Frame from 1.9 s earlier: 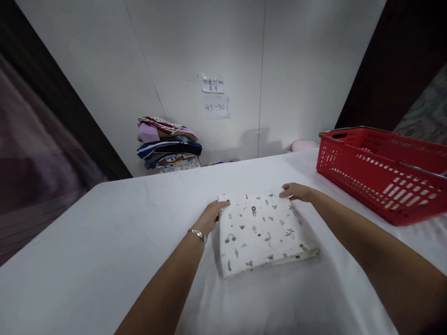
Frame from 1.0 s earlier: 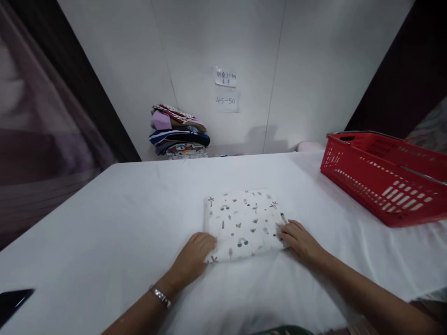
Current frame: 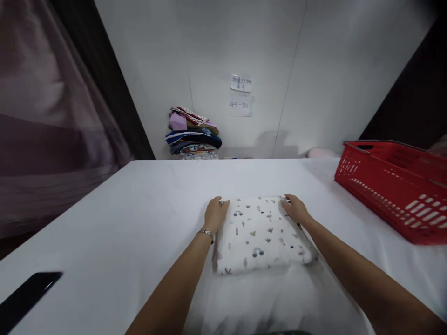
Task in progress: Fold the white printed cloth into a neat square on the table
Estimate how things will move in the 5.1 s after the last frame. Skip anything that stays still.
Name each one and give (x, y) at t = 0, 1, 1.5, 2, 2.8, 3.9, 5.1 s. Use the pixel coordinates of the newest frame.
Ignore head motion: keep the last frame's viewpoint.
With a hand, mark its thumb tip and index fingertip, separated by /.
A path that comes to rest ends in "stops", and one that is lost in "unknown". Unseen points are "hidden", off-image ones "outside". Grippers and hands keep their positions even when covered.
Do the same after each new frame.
left hand: (228, 201)/(222, 198) (232, 201)/(234, 201) (243, 202)/(242, 202) (242, 200)/(241, 200) (240, 197)/(239, 202) (251, 207)/(249, 199) (252, 207)/(249, 198)
right hand: (282, 201)/(282, 196) (282, 200)/(277, 196) (273, 199)/(272, 200) (271, 197)/(268, 200) (268, 195)/(266, 199) (255, 210)/(253, 198) (286, 202)/(282, 202)

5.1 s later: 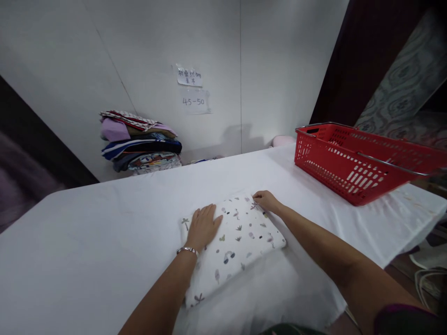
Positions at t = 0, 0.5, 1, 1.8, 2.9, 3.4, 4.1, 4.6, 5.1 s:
white printed cloth: (230, 244) (230, 244) (231, 244) (231, 241) (233, 240) (236, 243) (253, 241) stops
left hand: (220, 217)/(216, 207) (220, 216)/(216, 206) (220, 217)/(216, 206) (220, 216)/(216, 205) (201, 215)/(201, 214) (197, 224)/(199, 231) (213, 249)/(213, 258) (213, 250)/(212, 244) (213, 249)/(212, 256)
right hand: (255, 200)/(252, 201) (252, 202)/(251, 203) (248, 197)/(253, 202) (247, 196)/(249, 188) (253, 215)/(254, 202) (268, 216)/(264, 201) (222, 237)/(222, 218) (226, 214)/(219, 216) (222, 211)/(220, 214)

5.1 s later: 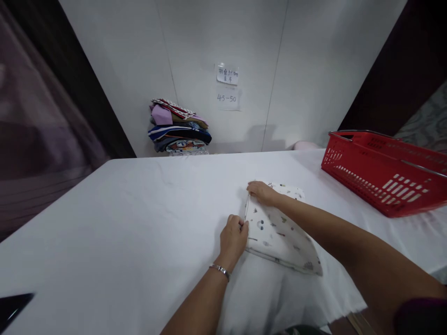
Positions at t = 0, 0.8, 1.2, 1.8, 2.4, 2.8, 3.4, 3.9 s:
right hand: (251, 194)/(249, 197) (244, 200)/(239, 198) (259, 184)/(254, 179) (255, 182)/(254, 180) (255, 182)/(253, 182) (254, 182)/(253, 182) (242, 197)/(242, 191) (293, 202)/(299, 192)

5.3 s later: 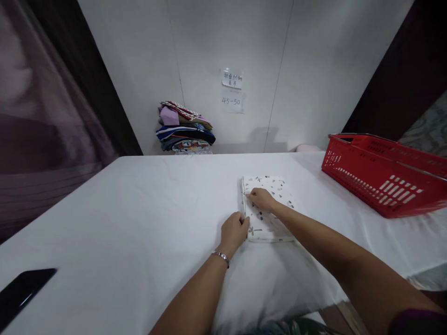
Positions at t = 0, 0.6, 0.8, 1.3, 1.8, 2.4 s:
left hand: (247, 218)/(244, 226) (247, 218)/(244, 225) (245, 219)/(245, 214) (245, 219)/(247, 212) (245, 220)/(247, 213) (244, 220)/(244, 217)
right hand: (247, 195)/(251, 200) (247, 198)/(249, 202) (245, 196)/(244, 199) (244, 181)/(248, 187) (245, 184)/(246, 186) (242, 181)/(240, 183)

